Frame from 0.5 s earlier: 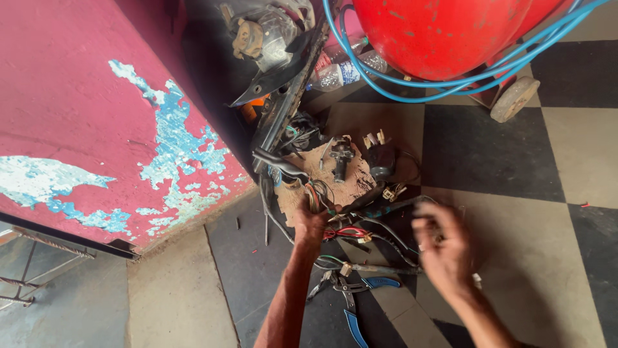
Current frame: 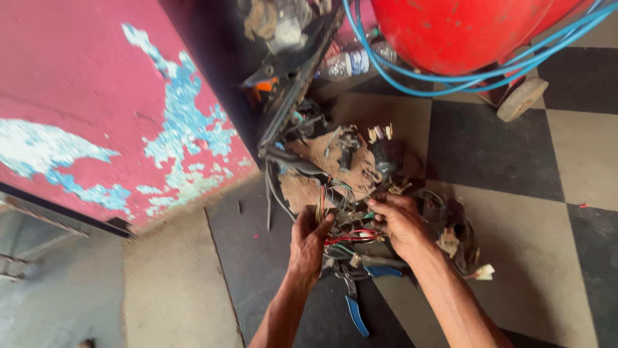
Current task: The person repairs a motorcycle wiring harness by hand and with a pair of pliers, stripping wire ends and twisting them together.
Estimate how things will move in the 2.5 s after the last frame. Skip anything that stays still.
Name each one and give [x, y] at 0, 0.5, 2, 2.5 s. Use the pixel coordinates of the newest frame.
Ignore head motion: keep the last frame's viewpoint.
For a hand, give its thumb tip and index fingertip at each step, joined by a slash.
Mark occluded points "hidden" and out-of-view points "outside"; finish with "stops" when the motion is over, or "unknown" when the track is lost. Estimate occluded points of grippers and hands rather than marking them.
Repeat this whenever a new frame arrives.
motorcycle wiring harness: [346, 215] [337, 234] [341, 225] [342, 225]
left hand: [332, 219]/[330, 215] [333, 243]/[331, 233] [341, 234]/[339, 228] [354, 236]/[341, 226]
right hand: [364, 205]/[364, 205] [356, 240]/[352, 235] [354, 227]/[353, 224] [354, 226]/[353, 227]

